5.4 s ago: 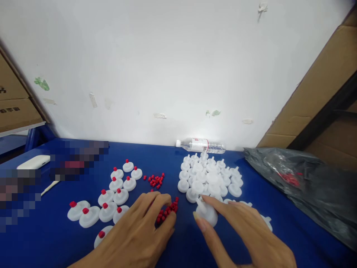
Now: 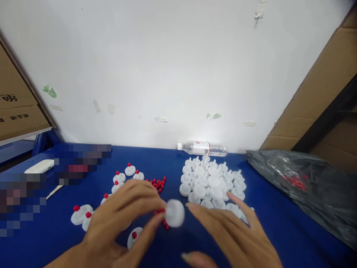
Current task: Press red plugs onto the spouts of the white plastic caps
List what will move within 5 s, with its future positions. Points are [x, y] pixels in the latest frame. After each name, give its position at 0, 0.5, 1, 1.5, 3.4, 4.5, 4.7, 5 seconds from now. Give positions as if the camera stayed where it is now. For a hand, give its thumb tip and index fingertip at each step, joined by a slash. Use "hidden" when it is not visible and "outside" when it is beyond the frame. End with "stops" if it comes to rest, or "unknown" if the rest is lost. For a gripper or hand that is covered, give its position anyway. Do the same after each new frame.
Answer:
white spouted cap: [154, 206] [137, 194] stops
white spouted cap: [207, 205] [206, 208] [209, 211] [205, 234] [173, 222] [143, 209] [143, 213] hidden
white spouted cap: [219, 203] [219, 203] [219, 203] [219, 203] hidden [219, 215] [218, 216] [218, 211]
right hand: [193, 244]/[188, 211] [209, 220]/[200, 205] [212, 219]/[205, 201] [200, 237]/[195, 220] unknown

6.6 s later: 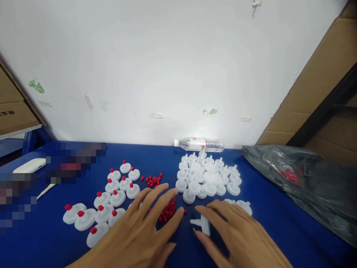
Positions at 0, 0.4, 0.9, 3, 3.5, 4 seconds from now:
white spouted cap: [203, 224] [201, 235] [196, 236] hidden hidden hidden
white spouted cap: hidden hidden hidden [212, 206] [212, 217] [212, 211]
left hand: [177, 235]/[185, 209] [182, 240]/[187, 220] [174, 240]/[180, 232] unknown
right hand: [205, 222]/[197, 208] [207, 229]/[193, 221] [190, 241]/[190, 223] [224, 205]/[210, 194] [216, 215]/[207, 205] [212, 217]/[204, 199]

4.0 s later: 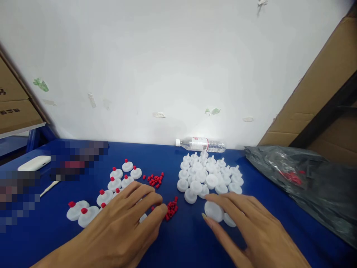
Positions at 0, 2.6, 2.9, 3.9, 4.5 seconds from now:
white spouted cap: [214, 211] hidden hidden [100, 183] [100, 183]
white spouted cap: [247, 210] [247, 210] [247, 210] [247, 203] [231, 197]

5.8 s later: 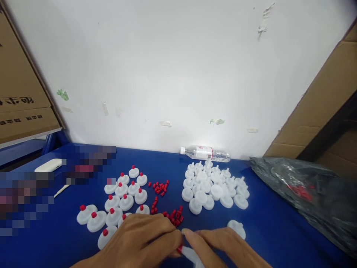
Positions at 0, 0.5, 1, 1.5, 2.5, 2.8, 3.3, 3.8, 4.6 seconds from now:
white spouted cap: hidden [175, 198] [151, 173] [154, 177] stops
white spouted cap: [237, 229] [237, 229] [236, 231] [235, 213] [220, 222] [217, 227] [209, 237] [197, 212] [148, 189]
small red plug: hidden hidden hidden hidden [186, 198] [189, 207] [196, 229] hidden hidden

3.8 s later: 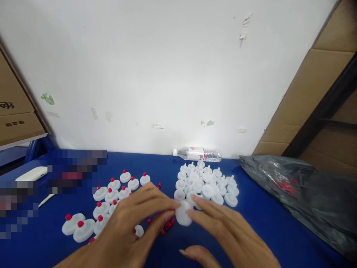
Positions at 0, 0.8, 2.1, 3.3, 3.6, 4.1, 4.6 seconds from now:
white spouted cap: [184, 214] [139, 193] hidden [139, 192] stops
white spouted cap: hidden hidden hidden [192, 227] [189, 224] [163, 197] [165, 193]
white spouted cap: hidden hidden hidden [223, 211] [223, 211] [222, 210] [216, 206]
small red plug: hidden hidden hidden [180, 228] [178, 223] [161, 192] [165, 187]
left hand: [168, 206]/[180, 204] [140, 181]/[140, 192] [157, 217]/[159, 225] [173, 230]/[183, 232] [171, 224]/[182, 225] [139, 193]/[160, 195] [158, 213]/[157, 218]
right hand: [193, 240]/[188, 214] [204, 223]/[203, 193] [215, 194]/[207, 192] [198, 237]/[199, 241] [193, 237]/[195, 233] [218, 214]/[219, 207] [212, 221]/[208, 202]

